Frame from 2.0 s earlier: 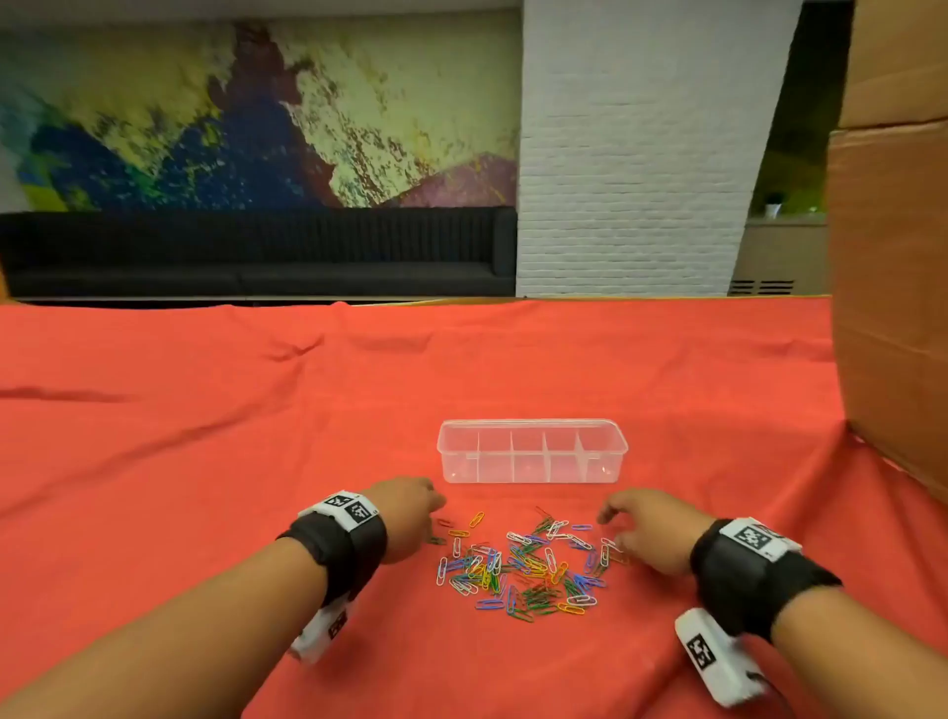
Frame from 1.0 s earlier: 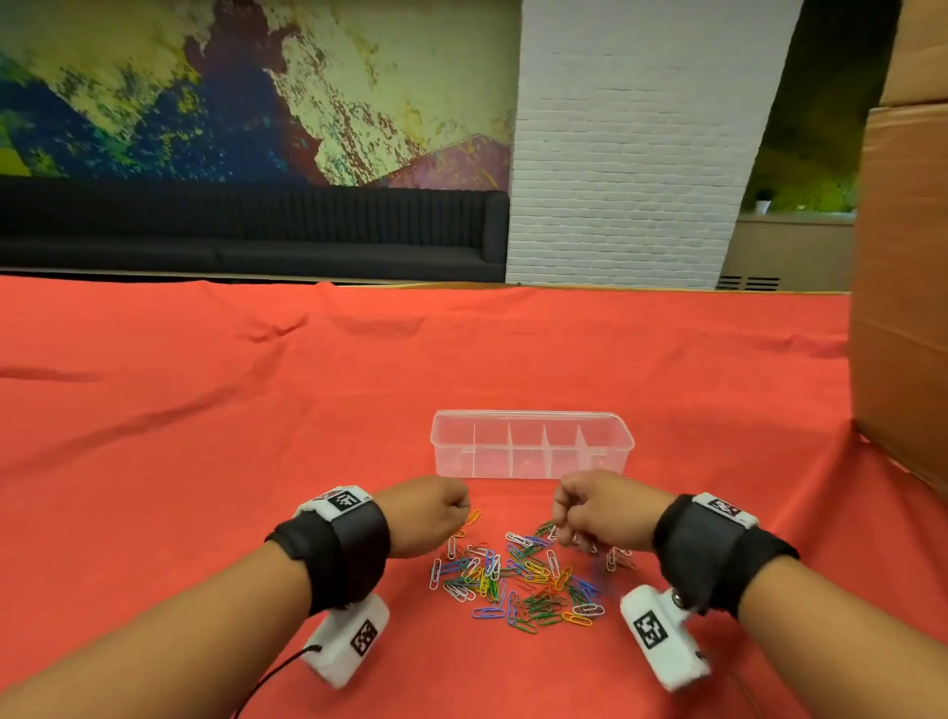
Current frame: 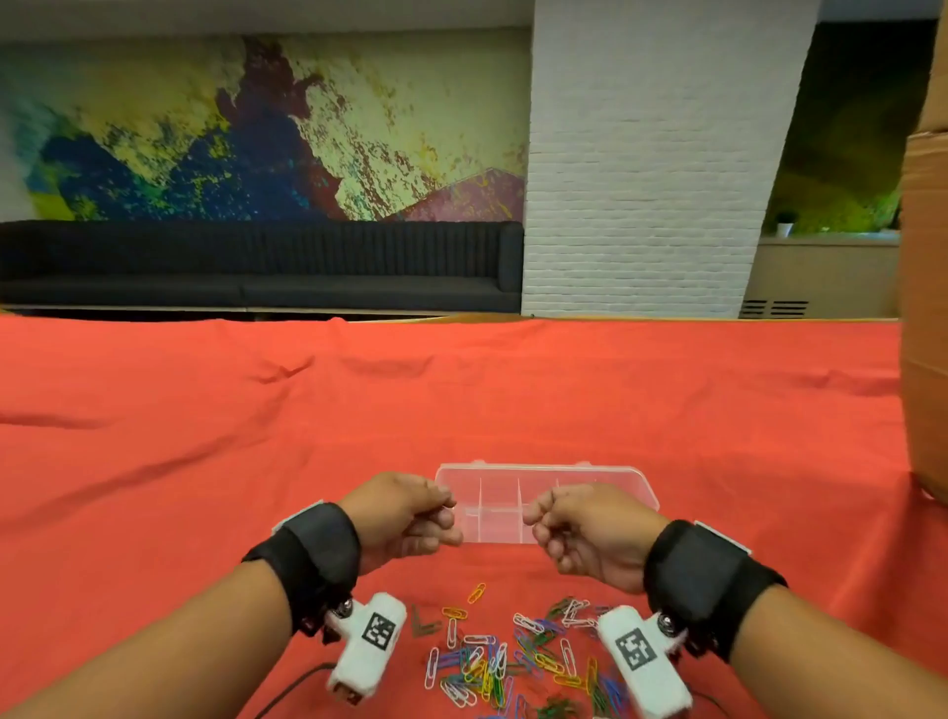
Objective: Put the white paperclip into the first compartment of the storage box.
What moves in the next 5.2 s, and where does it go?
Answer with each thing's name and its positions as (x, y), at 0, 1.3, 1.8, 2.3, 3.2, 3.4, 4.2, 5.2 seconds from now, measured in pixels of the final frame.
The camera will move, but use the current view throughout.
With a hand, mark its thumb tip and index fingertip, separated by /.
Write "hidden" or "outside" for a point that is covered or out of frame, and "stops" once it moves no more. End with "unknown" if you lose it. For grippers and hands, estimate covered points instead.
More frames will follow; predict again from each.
bunch of white paperclips: (431, 667) (431, 667) (424, 658) hidden hidden hidden (398, 644) (432, 633)
white paperclip: hidden (630, 649) (640, 631) (640, 612) hidden hidden hidden (569, 586)
left hand: (449, 486)/(452, 502) (437, 641)/(440, 634) (416, 632)/(436, 621) (417, 640)/(419, 646) (449, 626)/(457, 623) (454, 609)/(442, 613) (433, 628)/(453, 628) (424, 651)/(422, 624)
right hand: (552, 527)/(529, 519) (625, 625)/(614, 619) (653, 638)/(654, 628) (653, 614)/(655, 610) (593, 626)/(602, 619) (586, 611)/(601, 606) (590, 594)/(574, 593) (577, 597)/(602, 610)

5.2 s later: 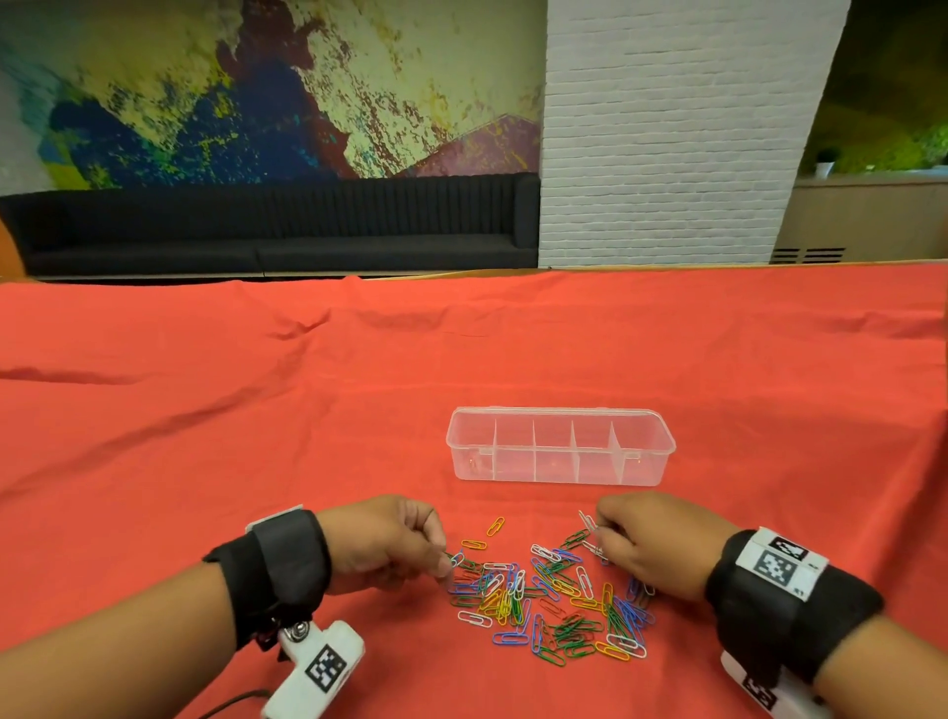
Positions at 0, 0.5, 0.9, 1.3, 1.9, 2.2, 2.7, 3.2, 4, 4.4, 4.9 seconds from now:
bunch of white paperclips: (453, 560) (472, 574) (487, 560) (455, 529) (436, 529) (426, 529) (457, 476) (484, 409) (517, 466) stops
white paperclip: (588, 520) (587, 532) (597, 526) (586, 522) (594, 501) (598, 490) (605, 472) (512, 401) hidden hidden hidden
white paperclip: hidden hidden hidden hidden (499, 565) (499, 565) (499, 565) (499, 565) (493, 527) (490, 508) (504, 494)
white paperclip: hidden hidden hidden hidden (545, 555) (545, 555) (545, 555) (545, 555) (542, 551) (539, 509) (526, 497)
left hand: (447, 576)/(444, 552) (472, 570)/(473, 569) (482, 554)/(490, 558) (460, 539)/(477, 546) (450, 570)/(451, 571) (458, 569)/(440, 557) (468, 458)/(489, 462) (487, 374)/(498, 393) (499, 557)/(503, 548) (488, 519)/(500, 509) (498, 517)/(514, 499)
right hand: (596, 530)/(621, 542) (609, 545)/(622, 544) (604, 525)/(629, 543) (605, 529)/(606, 533) (610, 538)/(602, 528) (616, 540)/(608, 535) (620, 474)/(596, 474) (519, 401)/(521, 402) (543, 555)/(541, 540) (545, 517)/(543, 509) (531, 514)/(528, 493)

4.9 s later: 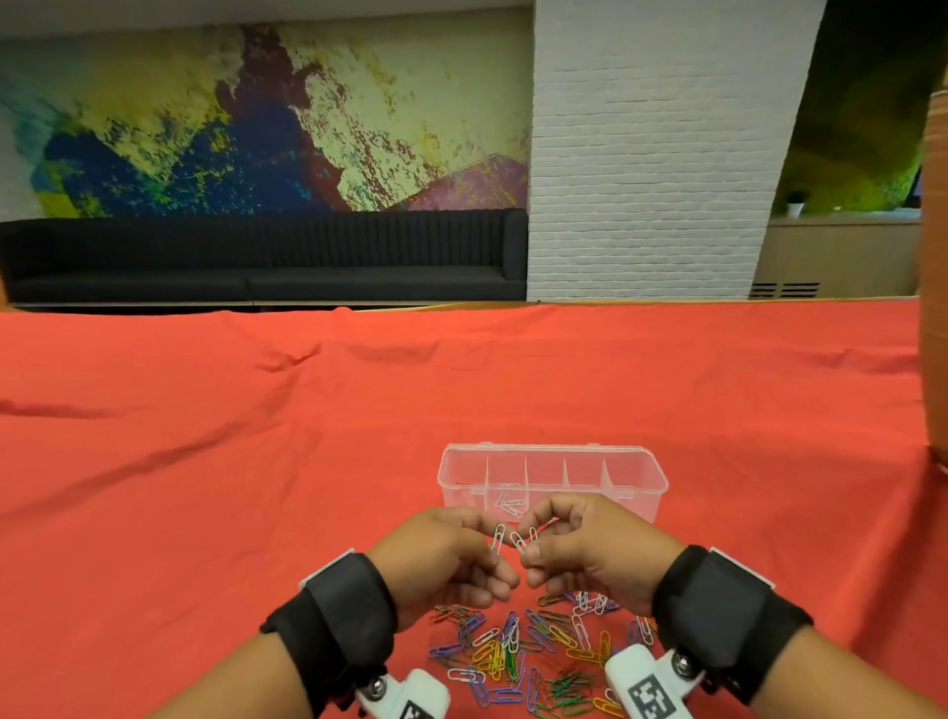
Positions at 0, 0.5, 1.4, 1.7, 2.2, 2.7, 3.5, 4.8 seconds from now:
white paperclip: (498, 538) (488, 473) hidden hidden hidden hidden hidden hidden
white paperclip: (520, 541) (543, 465) hidden hidden hidden hidden hidden hidden
linked white paperclips: hidden hidden (643, 627) (650, 639) (589, 594) (544, 627) hidden (547, 525)
left hand: (491, 563)/(509, 544) (489, 472)/(491, 482) (477, 624)/(478, 620) (488, 634)/(498, 618) (481, 625)/(487, 625) (483, 609)/(483, 604) (466, 678)/(466, 649) (550, 525)/(527, 534)
right hand: (526, 560)/(522, 537) (549, 471)/(535, 471) (647, 637)/(637, 609) (660, 641)/(659, 627) (589, 600)/(580, 615) (542, 623)/(525, 607) (525, 605)/(534, 614) (542, 499)/(537, 496)

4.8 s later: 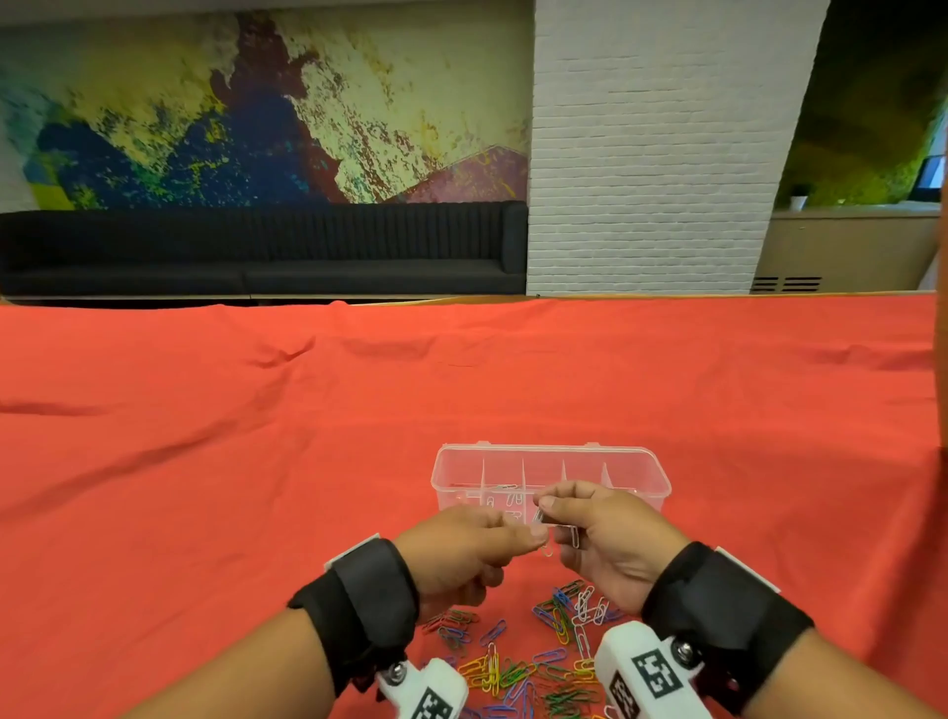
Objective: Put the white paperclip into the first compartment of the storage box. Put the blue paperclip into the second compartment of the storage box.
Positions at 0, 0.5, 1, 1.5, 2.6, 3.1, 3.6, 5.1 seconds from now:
linked white paperclips: (545, 532) (526, 543) (529, 545) (527, 545) (505, 486) hidden hidden hidden
left hand: (549, 534)/(523, 543) (506, 544)/(511, 551) (514, 556)/(514, 574) (500, 551)/(505, 565) (479, 439)/(482, 442) (487, 434)/(515, 429) (557, 595)/(576, 570) (476, 559)/(463, 544)
right hand: (540, 505)/(535, 502) (543, 549)/(529, 537) (532, 563)/(514, 534) (525, 577)/(515, 533) (519, 435)/(506, 431) (594, 505)/(572, 513) (642, 613)/(614, 589) (612, 600)/(598, 601)

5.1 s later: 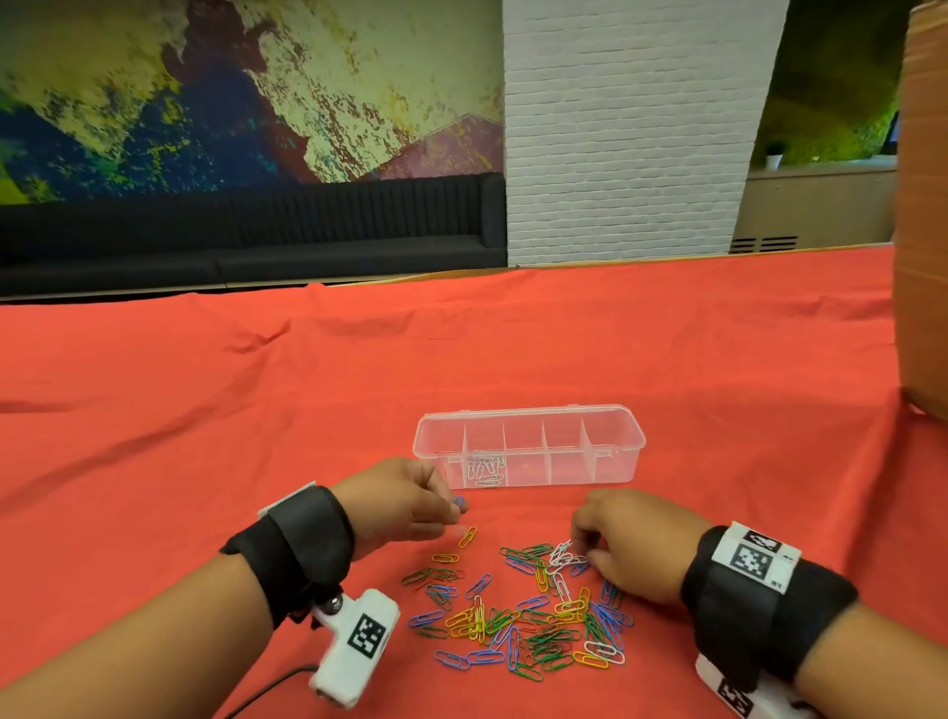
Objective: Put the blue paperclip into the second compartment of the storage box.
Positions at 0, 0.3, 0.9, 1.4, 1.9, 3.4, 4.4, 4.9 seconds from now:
bunch of blue paperclips: (461, 506) (454, 499) hidden hidden hidden hidden hidden (458, 455)
bunch of blue paperclips: hidden hidden hidden hidden (615, 464) hidden (546, 417) (525, 465)
left hand: (458, 519)/(445, 505) (454, 509)/(447, 501) (430, 573)/(427, 571) (431, 587)/(437, 567) (421, 582)/(424, 569) (435, 609)/(424, 596) (433, 565)/(422, 573) (478, 423)/(469, 428)
right hand: (590, 547)/(577, 550) (600, 552)/(575, 545) (592, 559)/(572, 560) (586, 559)/(594, 561) (606, 458)/(606, 451) (675, 556)/(672, 542) (528, 404)/(525, 412) (579, 447)/(563, 446)

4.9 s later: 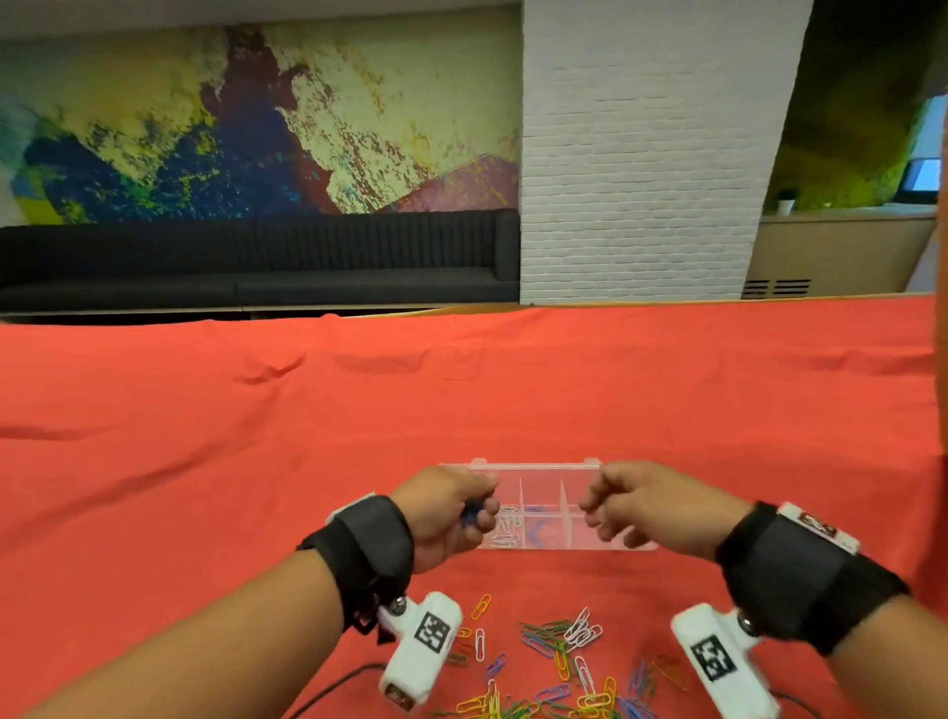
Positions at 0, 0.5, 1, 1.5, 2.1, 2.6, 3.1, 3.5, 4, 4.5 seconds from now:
bunch of blue paperclips: (472, 511) (543, 520) stops
few blue paperclips: hidden hidden hidden hidden hidden hidden hidden (525, 610) (484, 501) (541, 512)
few blue paperclips: hidden hidden hidden hidden hidden (643, 659) (625, 592) (612, 545) (599, 492) (546, 512)
left hand: (496, 480)/(487, 486) (541, 420)/(544, 452) (480, 638)/(478, 628) (484, 646)/(473, 646) (515, 647)/(524, 648) (540, 653)/(532, 654) (548, 676)/(539, 663) (518, 630)/(515, 624) (508, 493)/(515, 478) (531, 431)/(533, 463)
right hand: (604, 515)/(587, 512) (699, 625)/(681, 604) (659, 624)/(631, 604) (573, 614)/(552, 610) (603, 627)/(571, 612) (641, 709)/(650, 703) (636, 677)/(625, 662) (643, 657)/(658, 664) (587, 473)/(574, 478) (582, 404)/(569, 444)

